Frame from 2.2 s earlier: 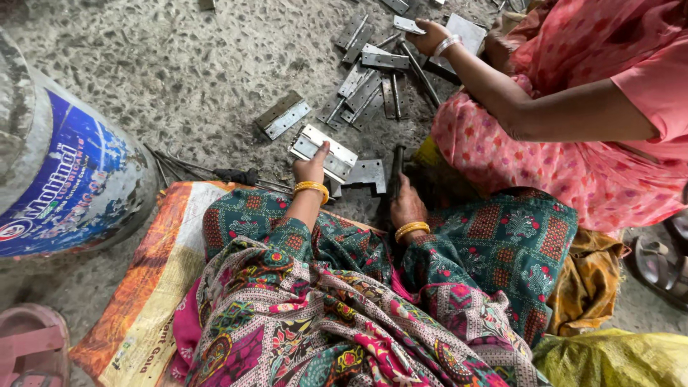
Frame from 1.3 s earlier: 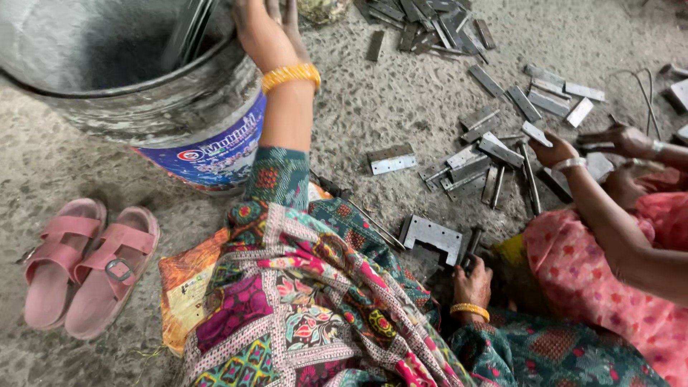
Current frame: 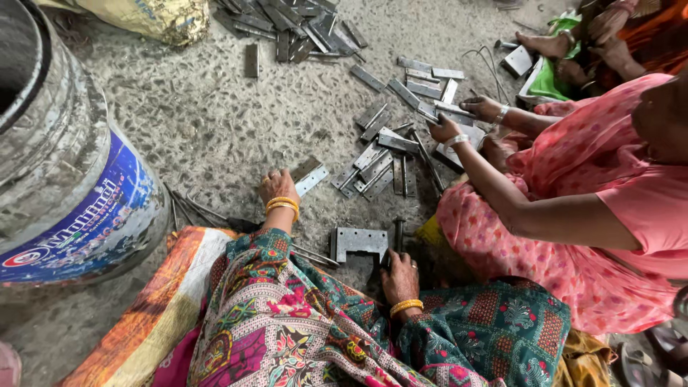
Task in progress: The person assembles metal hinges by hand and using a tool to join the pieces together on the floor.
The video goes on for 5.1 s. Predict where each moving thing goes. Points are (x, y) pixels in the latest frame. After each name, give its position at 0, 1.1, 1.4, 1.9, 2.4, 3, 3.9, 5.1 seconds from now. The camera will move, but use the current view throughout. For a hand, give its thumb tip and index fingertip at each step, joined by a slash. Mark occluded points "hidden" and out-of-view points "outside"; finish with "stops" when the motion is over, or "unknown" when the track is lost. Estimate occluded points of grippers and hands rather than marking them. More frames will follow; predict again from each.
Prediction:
steel hinge: (306, 177) (349, 225) (350, 244) stops
stack of pinned steel hinges: hidden hidden hidden hidden hidden (356, 215) (329, 183) (328, 184)
left hand: (293, 194)/(283, 172) (368, 249)/(367, 249) (360, 222)/(354, 221) (332, 171)/(332, 174) (338, 177)/(336, 180) (357, 211)/(356, 207) (318, 171)/(324, 174) (330, 176)/(327, 179)
right hand: (383, 271)/(390, 249) (383, 271)/(392, 250) (382, 250)/(389, 232) (386, 102)/(368, 112) (401, 109)/(381, 113) (346, 228)/(357, 208) (366, 186)/(367, 182) (373, 181)/(371, 172)

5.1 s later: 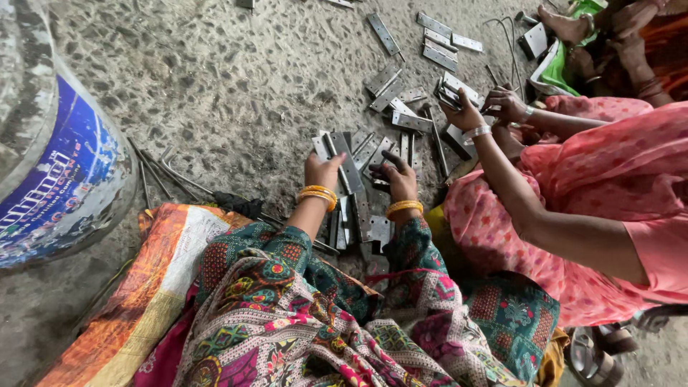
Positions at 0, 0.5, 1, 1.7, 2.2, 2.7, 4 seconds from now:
stack of pinned steel hinges: (338, 161) (335, 158) (333, 157) (334, 141) (329, 155) (316, 141) (324, 149)
left hand: (344, 153)/(336, 154) (341, 147)/(334, 148) (341, 143)/(331, 154) (339, 134)/(335, 140) (332, 135)/(323, 154) (321, 135)/(310, 131) (321, 131)/(322, 151)
right hand: (388, 165)/(386, 154) (436, 94)/(429, 81) (395, 153)/(389, 147) (431, 80)/(413, 69) (430, 85)/(413, 77) (428, 91)/(412, 82) (374, 138)/(379, 116)

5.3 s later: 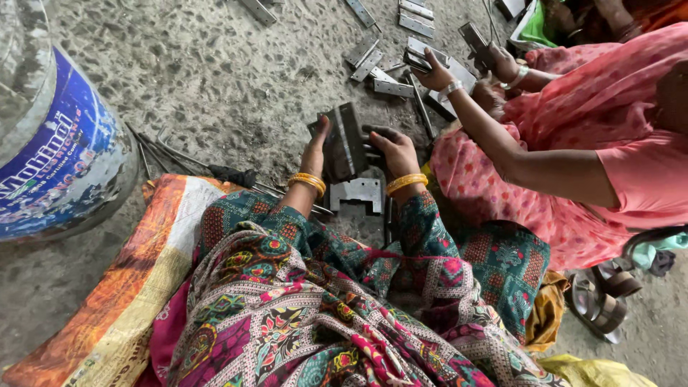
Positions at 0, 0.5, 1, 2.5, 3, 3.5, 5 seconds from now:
long steel bolt: (387, 220) (391, 202) (407, 195) (428, 156) (444, 158) (417, 175) (393, 188)
stack of pinned steel hinges: (342, 142) (345, 163) (378, 176) (379, 177) (381, 176) (373, 171) outside
left hand: (324, 125)/(327, 131) (358, 164)/(349, 155) (380, 194)/(373, 169) (385, 195)/(382, 171) (384, 195)/(379, 166) (378, 190)/(365, 161) outside
right hand: (378, 137)/(375, 131) (392, 213)/(407, 198) (412, 203)/(416, 191) (421, 200)/(425, 169) (429, 195)/(437, 167) (410, 199)/(421, 178) (383, 205)/(391, 192)

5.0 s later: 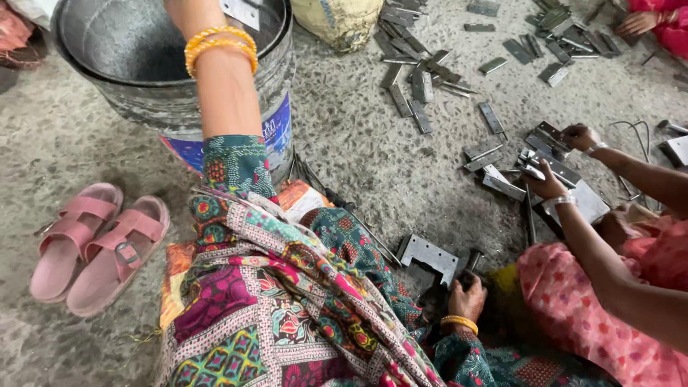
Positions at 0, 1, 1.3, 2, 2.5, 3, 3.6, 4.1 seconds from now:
long steel bolt: (470, 269) (462, 248) stops
wire hook tool with black wrapping: (342, 204) (334, 198) (377, 211) (418, 132) (452, 60) (438, 103) (418, 77) (434, 116)
left hand: outside/(207, 2) (372, 215)/(375, 209) (386, 223)/(392, 219) (394, 157)/(389, 154) (420, 185)/(417, 187) (426, 203)/(421, 202) stops
right hand: (455, 281)/(468, 273) (443, 268)/(449, 256) (414, 256)/(427, 230) (429, 193)/(434, 178) (529, 160)/(507, 155) (540, 154)/(509, 154) (563, 134)/(517, 143) (553, 151)/(548, 140)

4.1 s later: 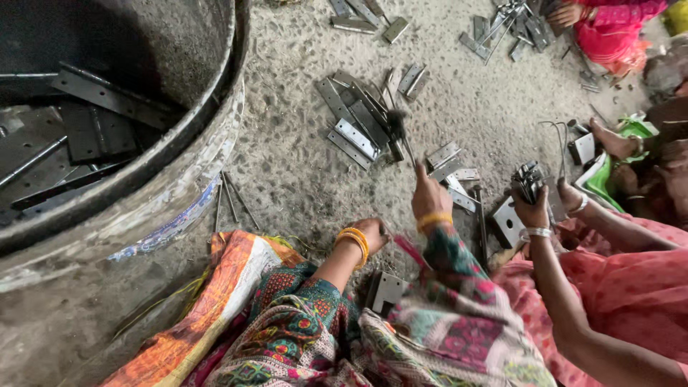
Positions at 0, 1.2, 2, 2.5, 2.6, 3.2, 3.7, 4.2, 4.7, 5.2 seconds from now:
wire hook tool with black wrapping: (396, 123) (419, 119) (377, 100) (366, 191) (375, 212) (363, 134) (411, 226) (386, 181) (376, 223) (411, 85)
steel hinge: (353, 143) (353, 143) (353, 143) (338, 192) (338, 222) stops
left hand: (386, 240)/(379, 234) (389, 240)/(380, 232) (386, 238)/(374, 229) (383, 241)/(368, 234) (380, 244)/(367, 236) (375, 248)/(363, 239) (371, 244)/(361, 236) (373, 250)/(361, 240) (374, 251)/(366, 243) (395, 255)/(391, 252)
right hand: (516, 184)/(513, 171) (529, 214)/(524, 202) (484, 245)/(476, 244) (513, 244)/(518, 242) (530, 235)/(541, 234) (402, 196)/(393, 174) (451, 313)/(442, 276) (428, 257)/(422, 236) (431, 295)/(418, 266) (423, 144)/(427, 127)

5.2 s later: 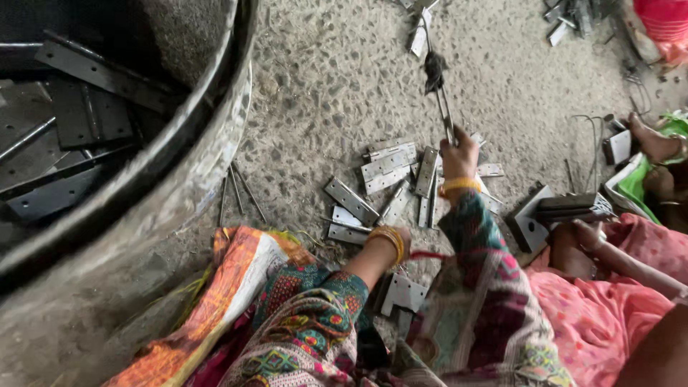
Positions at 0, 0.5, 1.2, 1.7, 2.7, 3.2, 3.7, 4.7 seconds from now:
wire hook tool with black wrapping: (434, 71) (441, 63) (451, 51) (428, 31) (360, 32) (394, 184) (472, 91) (353, 81)
steel hinge: (420, 33) (420, 33) (420, 33) (411, 36) (438, 95) stops
steel hinge: hidden hidden (356, 12) (356, 12) (345, 22) (334, 95) (334, 95) (331, 87)
left hand: (403, 256)/(399, 251) (409, 229)/(406, 233) (409, 255)/(405, 254) (404, 265)/(413, 236) (396, 88)/(387, 96) (408, 256)/(394, 245) (406, 249)/(396, 241) (405, 238)/(398, 238)
right hand: (443, 138)/(448, 119) (405, 3)/outside (464, 125)/(470, 107) (564, 252)/(567, 258) (571, 242)/(568, 238) (433, 257)/(427, 222) (516, 232)/(518, 231) (392, 158)/(387, 125)

